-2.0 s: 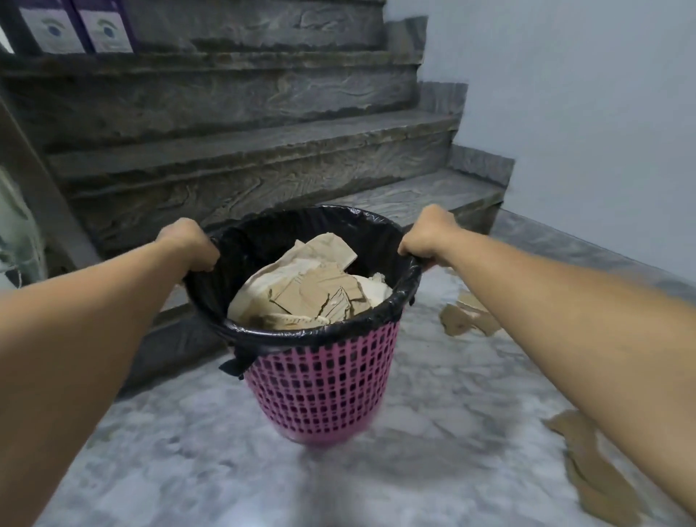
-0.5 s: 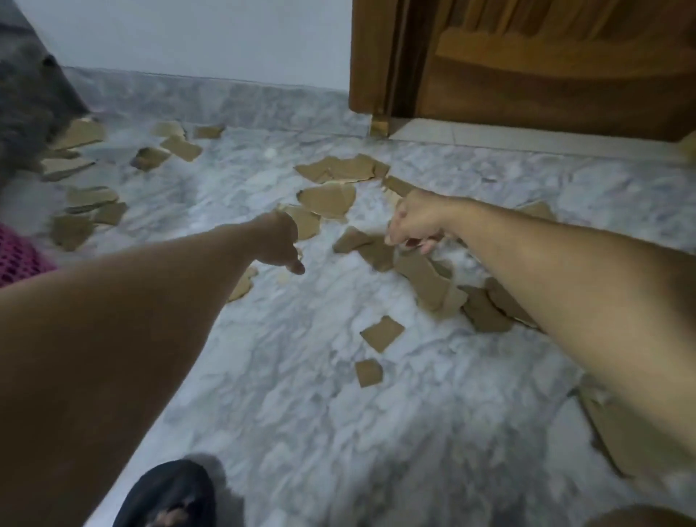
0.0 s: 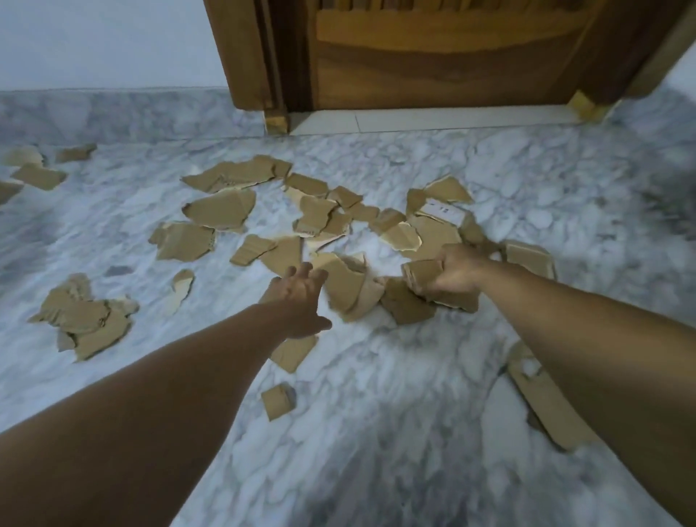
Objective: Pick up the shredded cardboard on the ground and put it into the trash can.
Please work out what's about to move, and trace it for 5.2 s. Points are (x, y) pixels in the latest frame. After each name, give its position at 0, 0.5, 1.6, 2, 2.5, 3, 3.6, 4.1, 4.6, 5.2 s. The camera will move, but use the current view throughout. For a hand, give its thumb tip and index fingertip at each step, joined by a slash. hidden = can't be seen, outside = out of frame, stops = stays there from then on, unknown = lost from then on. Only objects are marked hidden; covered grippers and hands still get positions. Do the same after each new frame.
large stack of cardboard scraps: (433, 285) (420, 292) (556, 362) (561, 402) (504, 300) (424, 240) (393, 247) (316, 173) outside hidden
small bunch of cardboard scraps: (346, 285) (354, 289) (389, 306) (409, 317) (397, 305) (314, 249) (313, 262) (214, 210) outside hidden
left hand: (332, 321)/(326, 270) (368, 309)/(337, 256) (396, 318)/(380, 289) (411, 335)/(399, 295) (405, 318)/(390, 289) (314, 239)/(283, 227) (313, 266)/(286, 244) (195, 198)/(185, 179) outside unknown
right hand: (409, 297)/(428, 278) (396, 299)/(432, 262) (542, 359)/(557, 337) (542, 400)/(592, 355) (494, 297)/(500, 285) (430, 218)/(442, 224) (391, 241)/(404, 230) (320, 174)/(334, 152) outside unknown

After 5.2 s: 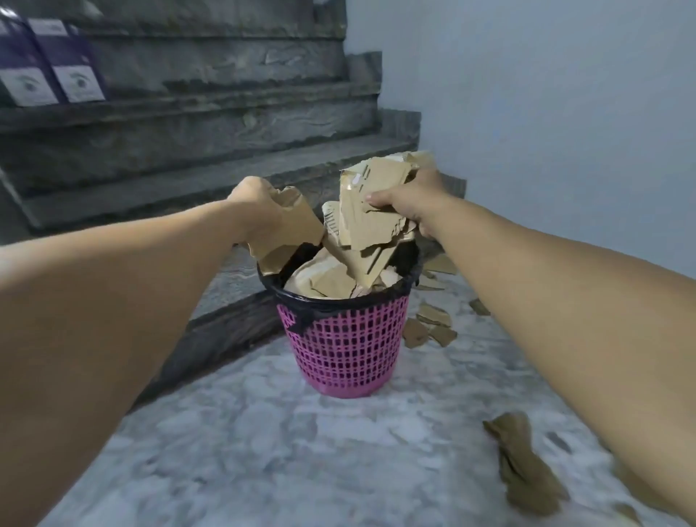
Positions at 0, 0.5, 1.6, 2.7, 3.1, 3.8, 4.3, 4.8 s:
large stack of cardboard scraps: (372, 217) (368, 260) hidden hidden hidden hidden hidden hidden
small bunch of cardboard scraps: (285, 228) (318, 278) hidden hidden hidden hidden hidden hidden
left hand: (283, 214)/(277, 208) (329, 264)/(302, 255) outside outside outside outside outside outside
right hand: (360, 196)/(392, 185) (382, 251)/(390, 247) outside outside outside outside outside outside

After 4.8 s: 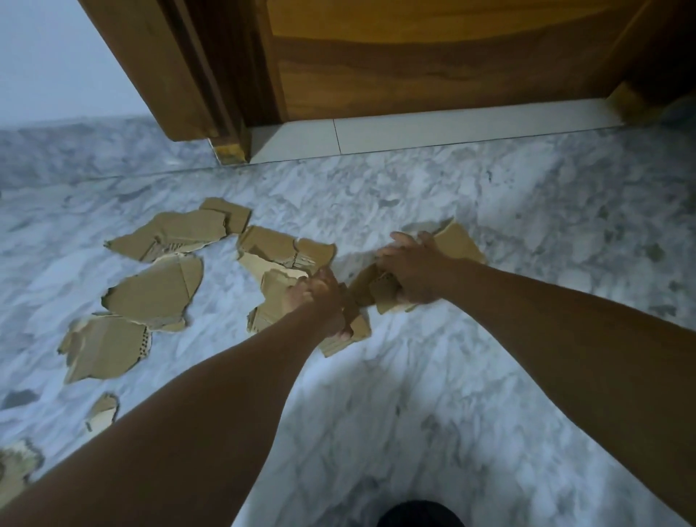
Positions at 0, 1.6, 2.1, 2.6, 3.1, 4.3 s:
bunch of torn cardboard pieces: (386, 288) (540, 366) (352, 262) (269, 278) (253, 293) hidden
bunch of brown cardboard pieces: (343, 321) (381, 328) (263, 292) (161, 300) (167, 309) hidden
left hand: (344, 329)/(322, 276) (390, 334)/(378, 313) (257, 287)/(253, 279) (155, 297)/(140, 283) (174, 316)/(132, 288) unknown
right hand: (394, 296)/(381, 266) (542, 395)/(557, 337) (342, 269)/(360, 258) (257, 278)/(290, 245) (244, 310)/(266, 276) unknown

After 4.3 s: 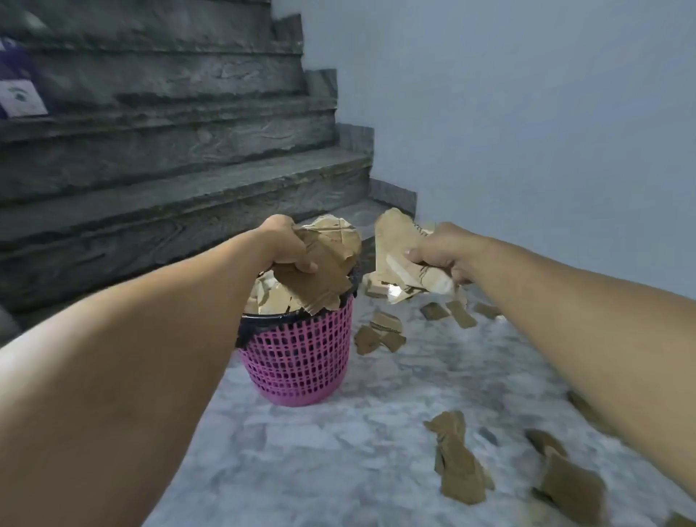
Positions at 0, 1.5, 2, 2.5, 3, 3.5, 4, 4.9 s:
clump of ragged cardboard scraps: (459, 456) (459, 456) (459, 456) (458, 471) (458, 468) (463, 470) (452, 453) (382, 346)
corrugated cardboard scraps: (568, 480) (568, 480) (568, 480) (561, 480) (568, 473) (554, 480) (537, 522) (468, 331)
left hand: (320, 271)/(303, 242) (305, 285)/(286, 270) (488, 332)/(472, 309) (479, 472)/(464, 415) (453, 465)/(463, 434) (454, 451)/(457, 434) (449, 453)/(447, 426) (382, 344)/(369, 314)
right hand: (403, 255)/(417, 247) (352, 251)/(359, 248) (563, 340)/(574, 339) (589, 476)/(546, 433) (565, 474)/(557, 440) (548, 477)/(540, 445) (527, 510)/(537, 506) (452, 322)/(456, 314)

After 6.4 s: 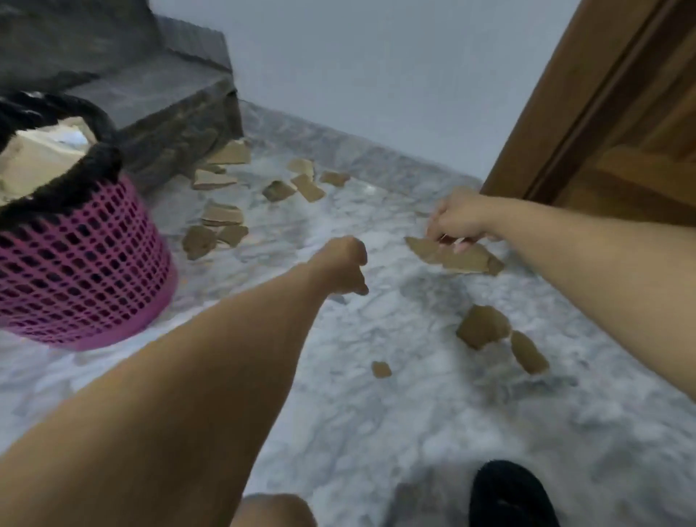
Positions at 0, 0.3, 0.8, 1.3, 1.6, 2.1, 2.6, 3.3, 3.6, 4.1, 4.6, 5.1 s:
handful of flat cardboard pieces: (483, 326) (483, 326) (486, 329) (479, 327) (479, 268) (463, 264) (388, 125) (35, 87) outside hidden hidden hidden
pointed cardboard scraps: (428, 250) (428, 250) (428, 250) (428, 250) (441, 249) (433, 242) (313, 108) outside outside hidden hidden hidden
left hand: (369, 290)/(361, 262) (399, 384)/(393, 350) (397, 345)/(404, 345) (436, 282)/(430, 281) (434, 253)/(428, 252) (424, 249)/(424, 247) (302, 112)/(297, 101) outside outside outside (130, 100)/(121, 94) (227, 192)/(220, 192)
right hand: (425, 237)/(431, 239) (494, 320)/(507, 320) (512, 335)/(521, 331) (482, 325)/(485, 304) (473, 255)/(485, 250) (459, 255)/(472, 230) (381, 120)/(396, 100) outside/(43, 31) outside (66, 83)/(73, 87) (273, 119)/(280, 124) (322, 170)/(325, 169)

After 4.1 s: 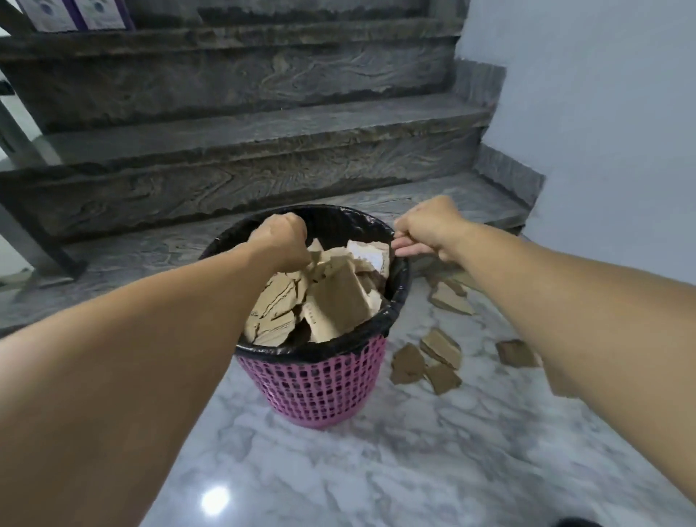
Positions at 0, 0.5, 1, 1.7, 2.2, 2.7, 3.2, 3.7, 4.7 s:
handful of small cardboard scraps: (570, 365) (570, 365) (570, 365) (559, 353) (555, 349) (539, 354) (444, 346) (465, 334) (449, 341)
handful of dark cardboard scraps: (517, 353) (517, 353) (517, 353) (526, 356) (453, 330) (432, 352) (409, 338) (428, 354) (434, 355)
left hand: (304, 256)/(302, 239) (435, 243)/(430, 232) (464, 336)/(455, 328) (520, 354)/(515, 336) (457, 328)/(446, 323) (443, 358)/(413, 331) (420, 339)/(403, 333) (435, 336)/(415, 334) (431, 338)/(428, 351)
right hand: (398, 230)/(400, 230) (573, 303)/(580, 310) (599, 367)/(602, 365) (559, 336)/(564, 331) (547, 333)/(555, 322) (526, 352)/(545, 336) (445, 344)/(448, 339) (459, 325)/(466, 323) (452, 343)/(462, 330)

